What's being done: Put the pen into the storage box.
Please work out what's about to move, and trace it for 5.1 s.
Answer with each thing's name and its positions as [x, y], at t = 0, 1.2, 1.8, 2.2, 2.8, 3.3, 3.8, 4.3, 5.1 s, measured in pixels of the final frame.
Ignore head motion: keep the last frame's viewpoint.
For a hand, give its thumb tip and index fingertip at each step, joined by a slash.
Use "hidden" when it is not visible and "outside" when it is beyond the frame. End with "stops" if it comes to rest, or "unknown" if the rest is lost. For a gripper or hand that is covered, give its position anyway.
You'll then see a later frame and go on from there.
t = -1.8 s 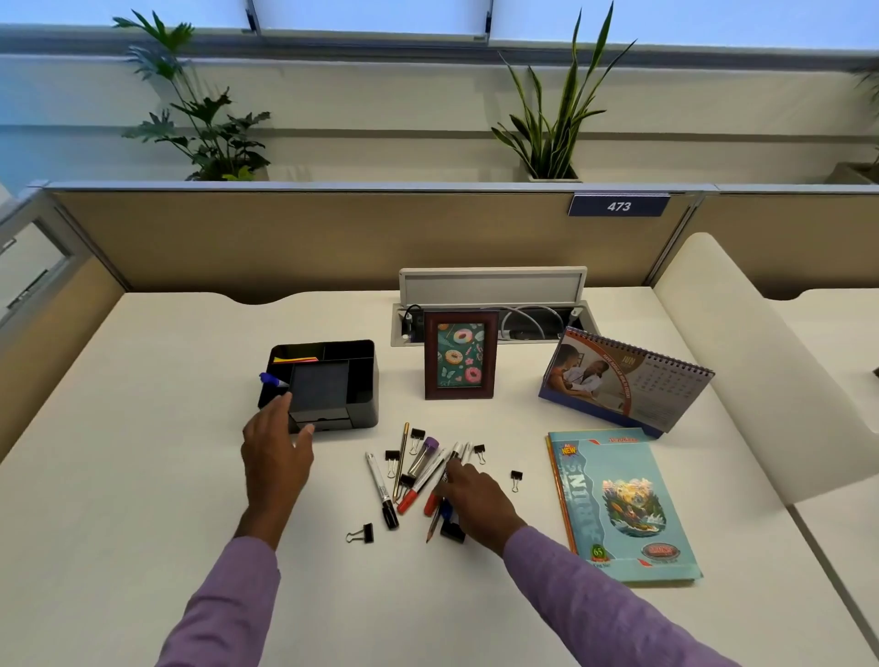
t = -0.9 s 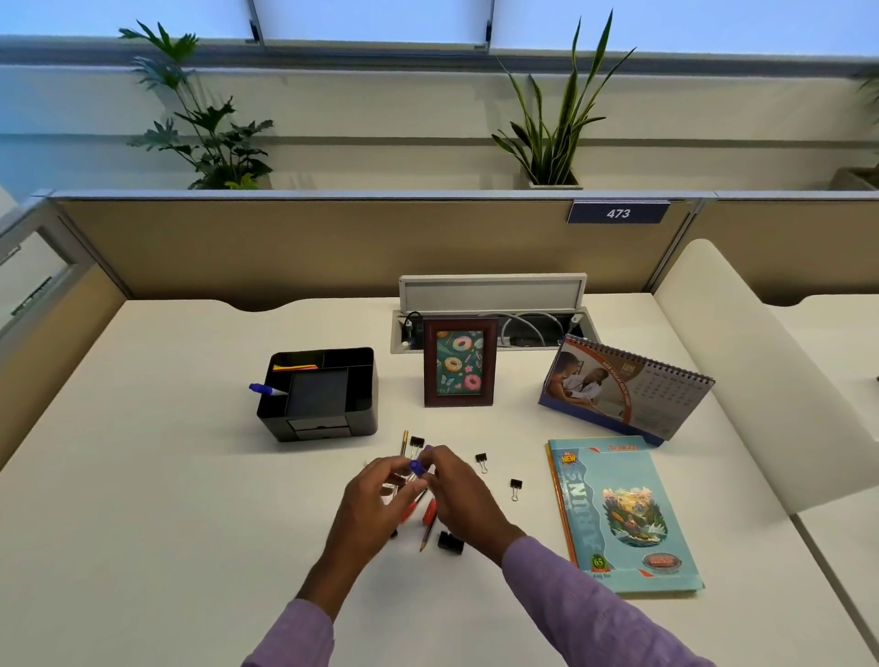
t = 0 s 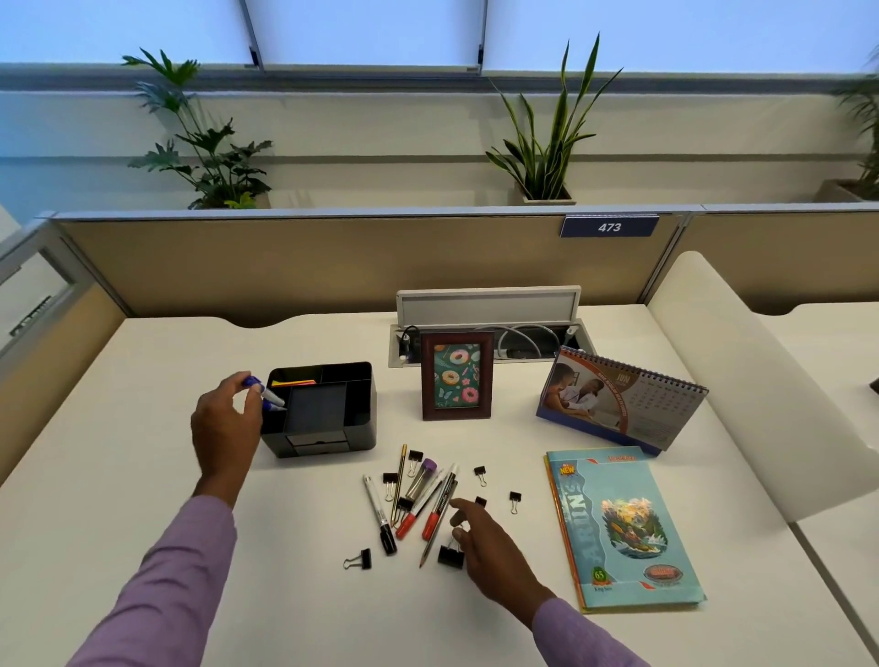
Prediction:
pen with orange-red cap: [419, 509] [411, 522] [402, 461] [384, 450] [258, 386] [267, 396] stops
pen with red cap: [439, 503] [439, 503] [439, 503] [439, 503] [439, 503] [439, 503] [439, 503] [437, 498] [396, 456]
left hand: [254, 391]/[246, 378] [308, 453]/[293, 428] [373, 458]/[365, 433] [374, 452]/[369, 433] [246, 385]/[231, 379] [253, 405]/[251, 392] [257, 428]/[254, 400] [283, 429]/[271, 390] [393, 469]/[387, 445]
right hand: [458, 530]/[451, 498] [432, 534]/[417, 518] [409, 470]/[404, 460] [399, 466]/[396, 442] [450, 507]/[445, 484] [451, 515]/[442, 493] [469, 523]/[442, 505] [467, 529]/[450, 522] [396, 466]/[396, 452]

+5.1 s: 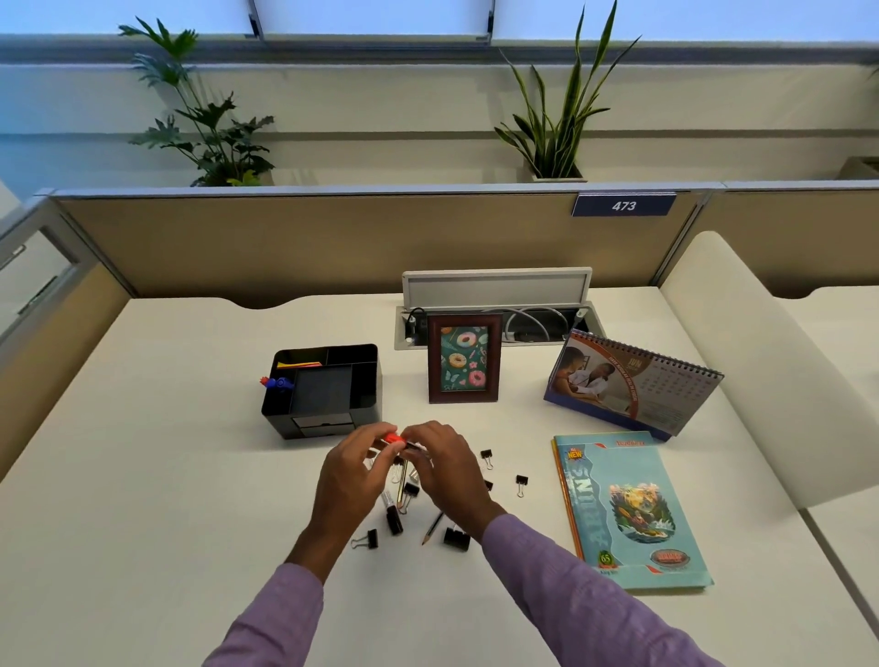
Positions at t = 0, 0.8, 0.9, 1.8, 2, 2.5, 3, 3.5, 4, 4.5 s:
pen with red cap: [404, 443] [275, 371] [276, 375] [278, 381] stops
white marker with black cap: [389, 505] [389, 505] [389, 505] [389, 505] [381, 490] [372, 465] [309, 395] [274, 365] hidden hidden
left hand: [399, 453]/[393, 428] [268, 373]/[259, 367] [269, 377]/[262, 372] [278, 401]/[271, 382] [301, 439]/[292, 418] [365, 475]/[364, 476] [298, 407]/[295, 394] [259, 349]/[257, 357] [279, 371]/[275, 368] [309, 392]/[276, 367]
right hand: [403, 450]/[403, 436] [430, 490]/[433, 460] [431, 492]/[434, 462] [386, 522]/[405, 504] [390, 519]/[400, 503] [379, 503]/[386, 503] [389, 507]/[389, 484] [401, 539]/[403, 513] [412, 539]/[412, 514] [457, 505]/[442, 489]

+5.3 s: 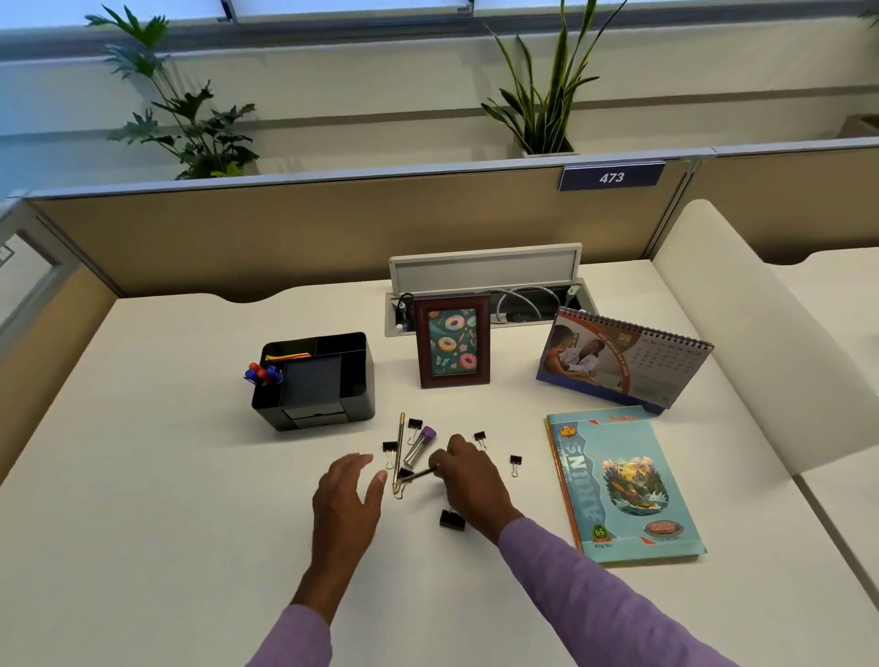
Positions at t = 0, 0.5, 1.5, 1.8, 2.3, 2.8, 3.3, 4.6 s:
grey pencil: [429, 472] [405, 464] [252, 402] stops
gold pencil: [398, 452] [398, 452] [398, 452] [400, 451] [394, 450] [395, 456] [405, 473] [248, 404]
clear tube with purple cap: [419, 447] [419, 447] [419, 447] [419, 447] [419, 447] [419, 447] [419, 447] [448, 447]
left hand: [382, 475]/[372, 458] [383, 462]/[387, 460] [235, 403]/[240, 404] [244, 408]/[243, 410] [264, 427]/[244, 408] [284, 439]/[265, 417] [318, 452]/[311, 443] [230, 401]/[235, 399]
right hand: [448, 479]/[440, 475] [414, 463]/[411, 460] [421, 510]/[404, 487] [422, 508]/[412, 495] [425, 487]/[422, 490] [424, 500]/[417, 497] [414, 489]/[392, 489] [448, 452]/[460, 426]

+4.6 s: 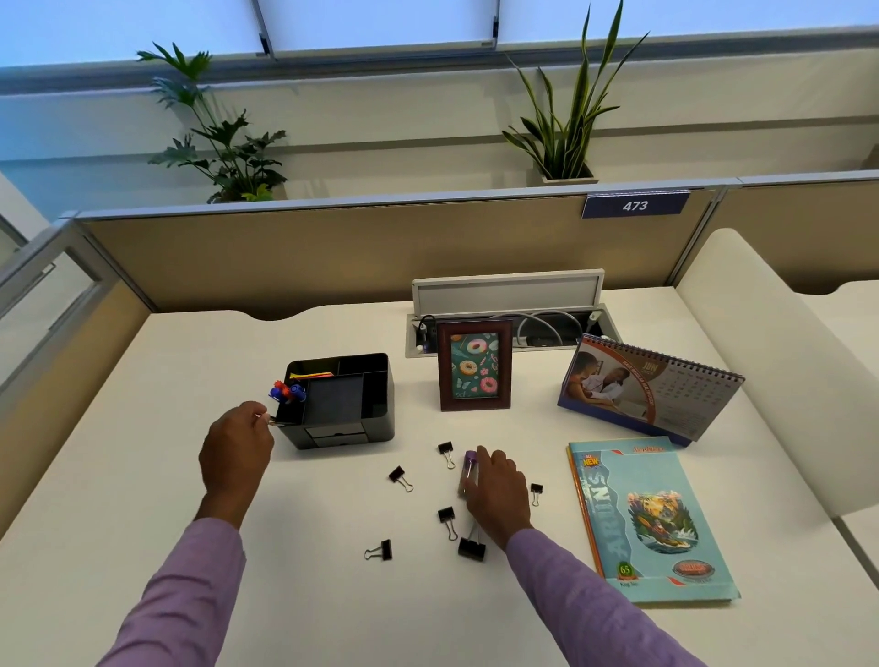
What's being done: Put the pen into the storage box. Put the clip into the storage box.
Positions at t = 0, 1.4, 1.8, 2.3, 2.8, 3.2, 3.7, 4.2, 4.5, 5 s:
clear tube with purple cap: [468, 473] [433, 463] [411, 436] [366, 403] [375, 411] stops
left hand: [256, 419]/[261, 417] [397, 454]/[387, 433] [407, 439]/[400, 416] [372, 413]/[363, 389] [372, 425]/[369, 406] [375, 437]/[370, 414] [325, 433]/[319, 422] [344, 441]/[349, 440] [344, 441]/[349, 440] [334, 432]/[344, 447]
right hand: [468, 478]/[480, 452] [442, 483]/[437, 462] [432, 466]/[438, 440] [479, 525]/[481, 505] [486, 532]/[489, 511] [487, 533]/[491, 512] [484, 535]/[485, 516] [487, 539]/[488, 521] [485, 545]/[489, 520] [482, 543]/[519, 498]

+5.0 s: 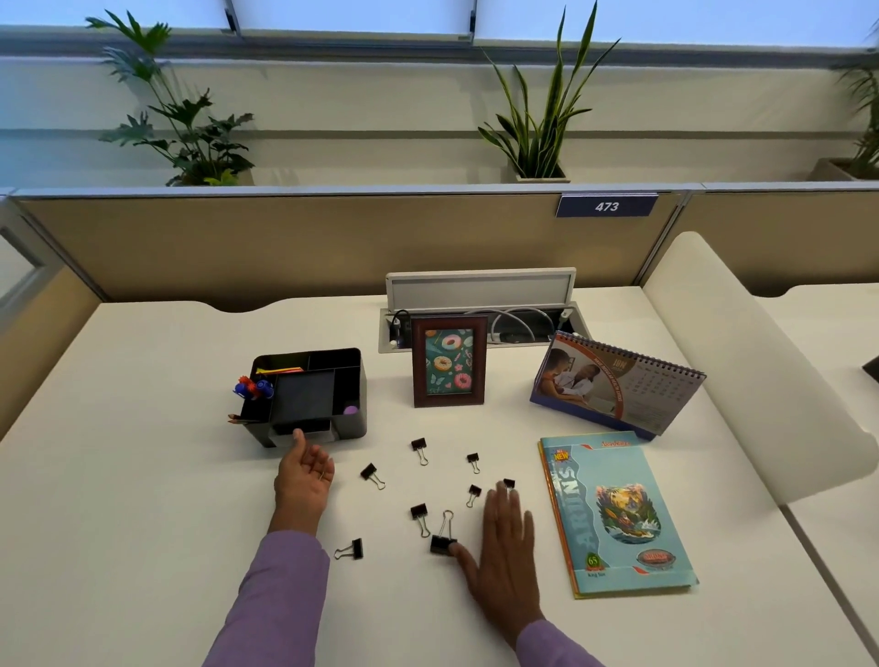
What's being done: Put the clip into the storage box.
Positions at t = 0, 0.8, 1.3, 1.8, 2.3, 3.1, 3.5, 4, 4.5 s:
clear plastic organizer drawer: [302, 433] [301, 455] [300, 457] [303, 457] [303, 457] [303, 457] [303, 457] [300, 457] [299, 448]
small black binder clip: [510, 484] [510, 484] [510, 484] [489, 494] [465, 506] [304, 445] [313, 448] stops
left hand: [303, 430]/[313, 445] [302, 472]/[311, 482] [302, 476]/[316, 482] [316, 499]/[327, 499] [400, 531]/[398, 526] [294, 438]/[297, 439] [289, 444]/[297, 438] [291, 492]/[309, 492] [290, 479]/[303, 467]
right hand: [455, 540]/[492, 494] [474, 545]/[512, 507] [474, 545]/[512, 506] [507, 510]/[509, 478] [464, 503]/[463, 498] [432, 525]/[432, 521] [444, 529]/[443, 523] [440, 528]/[440, 524] [434, 553]/[444, 525]

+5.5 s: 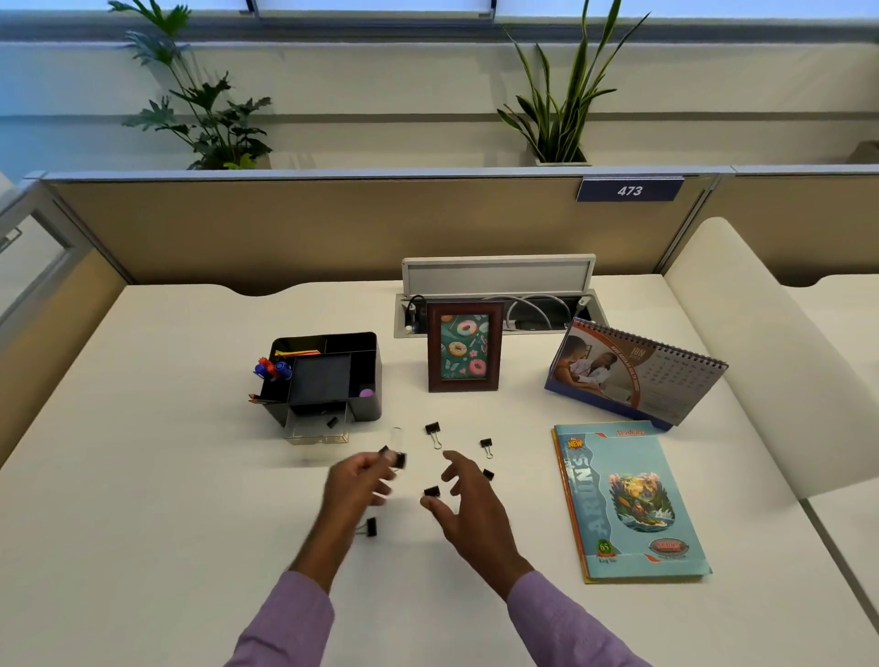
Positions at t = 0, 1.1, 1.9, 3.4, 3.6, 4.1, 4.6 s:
large black binder clip: [394, 457] [309, 415] [316, 417] stops
small black binder clip: [489, 476] [489, 476] [490, 490] [334, 417] [335, 415] stops
left hand: [390, 456]/[393, 468] [312, 414]/[303, 427] [401, 458]/[400, 459] [335, 413]/[330, 420] [332, 415]/[332, 418] [352, 454]/[361, 448] [373, 520]/[369, 502]
right hand: [425, 500]/[442, 456] [477, 491]/[484, 463] [500, 497]/[494, 495] [479, 504]/[512, 473] [480, 506]/[512, 470] [482, 504]/[514, 466] [451, 507]/[454, 475]

